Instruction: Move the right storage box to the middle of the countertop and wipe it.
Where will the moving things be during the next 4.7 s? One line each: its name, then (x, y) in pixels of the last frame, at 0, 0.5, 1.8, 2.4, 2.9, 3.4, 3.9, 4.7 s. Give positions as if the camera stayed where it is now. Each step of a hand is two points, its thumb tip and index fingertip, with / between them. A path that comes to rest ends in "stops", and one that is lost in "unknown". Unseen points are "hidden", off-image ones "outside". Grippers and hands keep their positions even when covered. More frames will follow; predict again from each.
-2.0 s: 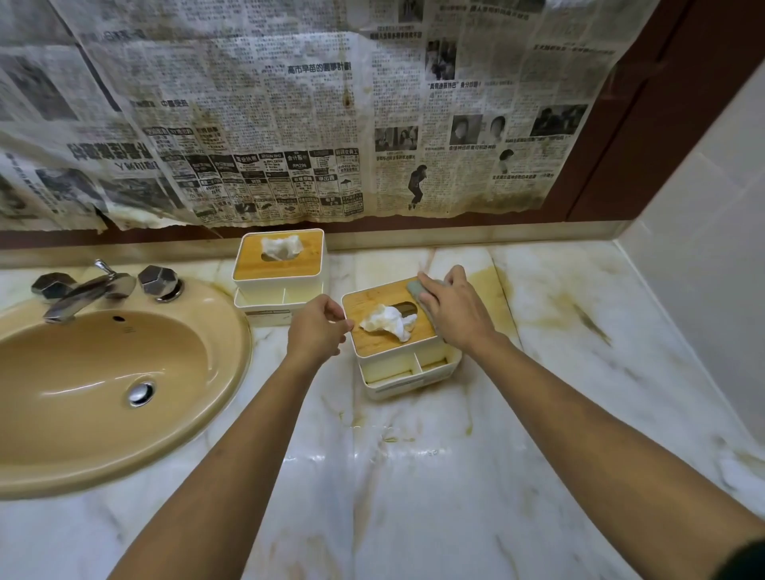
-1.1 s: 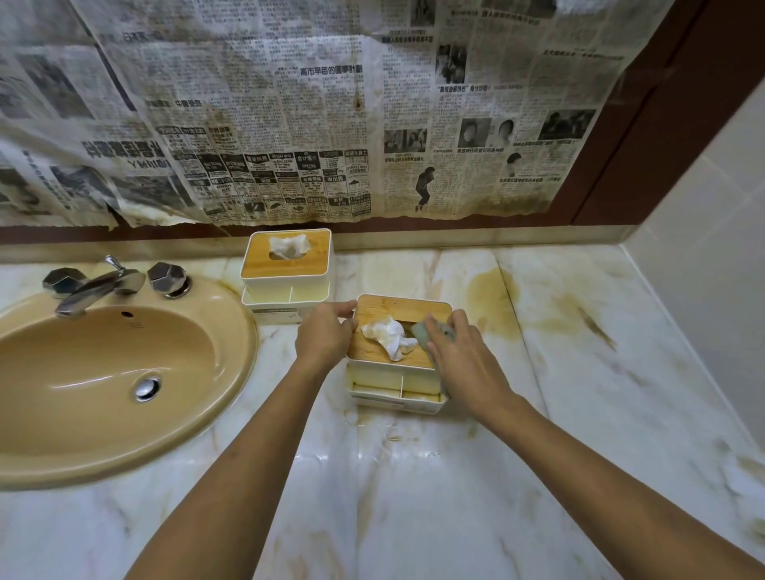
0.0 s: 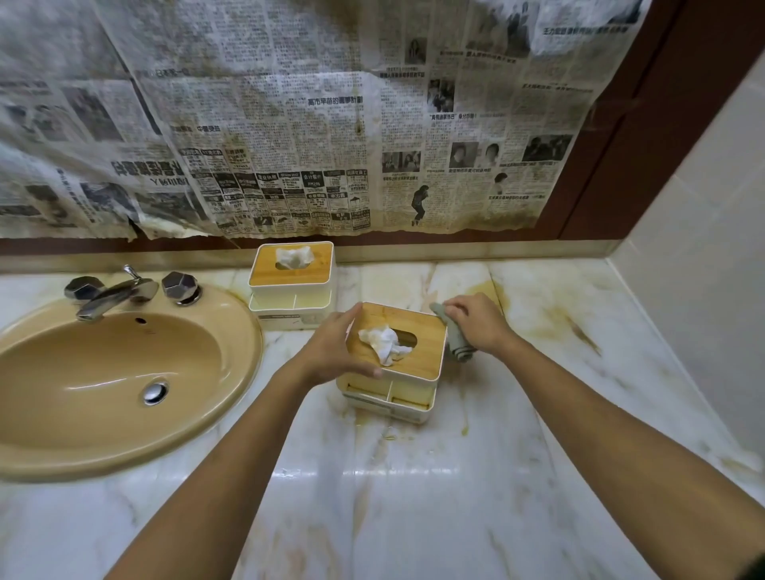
white tissue storage box with wooden lid: (393, 359) (383, 365) (387, 368) (388, 367) (391, 373) (400, 375) (383, 379) (380, 379)
gray-green cleaning cloth: (454, 334) (467, 395) (425, 356) (436, 331) (449, 351) (459, 357) (455, 363) (423, 412)
left hand: (384, 373)/(364, 307) (347, 335)/(347, 325) (385, 342)/(371, 317) (386, 344)/(371, 319) (409, 367)/(374, 317) (411, 400)/(385, 321) (405, 367)/(400, 348) (353, 363)/(368, 330)
right hand: (449, 305)/(441, 312) (448, 364)/(451, 382) (417, 337)/(413, 328) (429, 310)/(424, 303) (447, 325)/(441, 327) (455, 329)/(446, 330) (452, 333)/(442, 327) (415, 399)/(403, 391)

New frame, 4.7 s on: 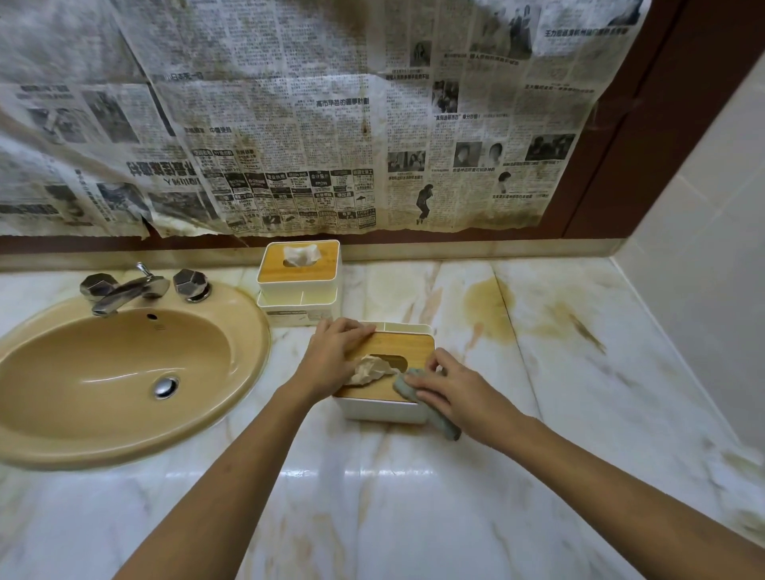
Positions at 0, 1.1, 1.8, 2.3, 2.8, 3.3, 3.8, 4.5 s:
white tissue storage box with wooden lid: (385, 373) (385, 376) (388, 389) (392, 391) (405, 381) stops
gray-green cleaning cloth: (427, 404) (437, 393) (454, 395) (432, 358) (424, 373) (420, 353) (454, 374) (452, 358)
left hand: (359, 358)/(374, 325) (373, 349)/(373, 329) (369, 386)/(361, 322) (360, 366)/(335, 354) (374, 347)/(364, 329) (373, 344)/(366, 328) (373, 343)/(363, 326) (369, 367)/(363, 349)
right hand: (419, 392)/(408, 384) (427, 378)/(411, 367) (441, 368)/(433, 365) (426, 332)/(417, 322) (421, 356)/(414, 340) (417, 336)/(409, 321) (443, 349)/(431, 346) (438, 324)/(420, 320)

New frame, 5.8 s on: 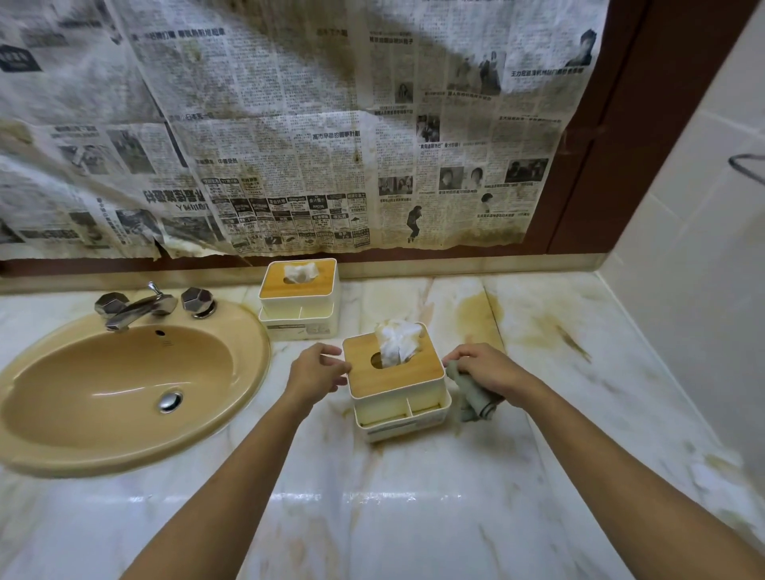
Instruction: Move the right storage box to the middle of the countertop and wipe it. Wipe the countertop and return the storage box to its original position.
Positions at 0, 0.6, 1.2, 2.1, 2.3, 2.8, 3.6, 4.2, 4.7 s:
gray-green cleaning cloth: (473, 392) (462, 389) (428, 292) (439, 307) (451, 311) (503, 360) (505, 363) (529, 313) (486, 340)
left hand: (347, 368)/(339, 356) (341, 349)/(338, 340) (419, 286)/(418, 283) (432, 283)/(428, 265) (421, 300)/(426, 286) (471, 334)/(467, 336) (433, 311)/(445, 292) stops
right hand: (461, 364)/(444, 370) (463, 362)/(442, 358) (444, 273)/(441, 241) (445, 258)/(431, 242) (479, 264)/(464, 254) (534, 327)/(517, 323) (493, 367)/(490, 340) (501, 304)/(520, 287) (468, 341)/(459, 320)

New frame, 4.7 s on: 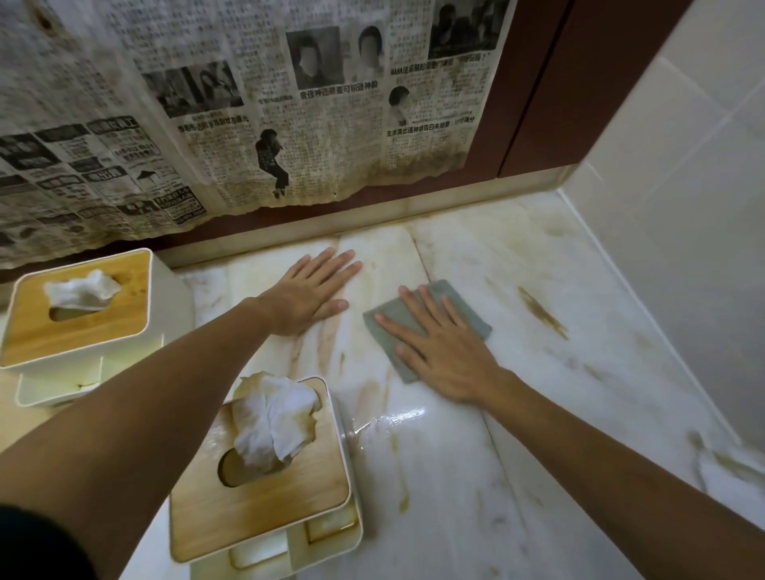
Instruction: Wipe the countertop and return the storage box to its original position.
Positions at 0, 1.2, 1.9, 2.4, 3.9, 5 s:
white tissue storage box with wooden lid: (265, 484) (265, 484) (265, 484) (265, 484) (466, 251) (475, 239)
gray-green cleaning cloth: (426, 329) (459, 333) (461, 456) (433, 483) stops
left hand: (345, 300)/(355, 261) (367, 308)/(359, 260) (308, 355)/(321, 350) (172, 473)/(187, 449) (390, 238)/(409, 228) (359, 289)/(371, 284)
right hand: (400, 342)/(383, 310) (427, 346)/(416, 308) (414, 492)/(404, 427) (400, 427)/(377, 420) (536, 226)/(507, 229) (558, 231)/(545, 215)

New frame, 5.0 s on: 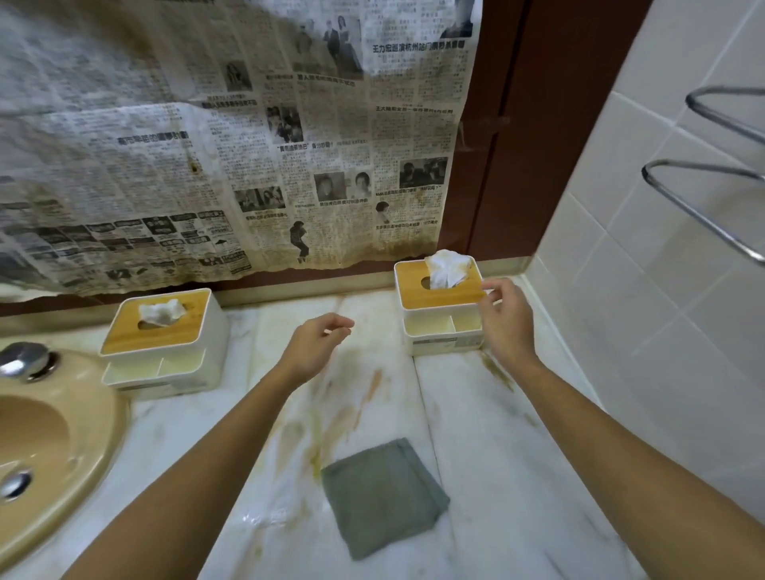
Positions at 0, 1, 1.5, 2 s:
gray-green cleaning cloth: (382, 495) (260, 442) (301, 524) (299, 540)
left hand: (344, 328)/(354, 326) (174, 463)/(181, 431) (168, 474)/(177, 435) (221, 553)/(221, 488)
right hand: (486, 300)/(478, 288) (229, 467)/(226, 430) (269, 561)/(256, 512) (304, 574)/(299, 531)

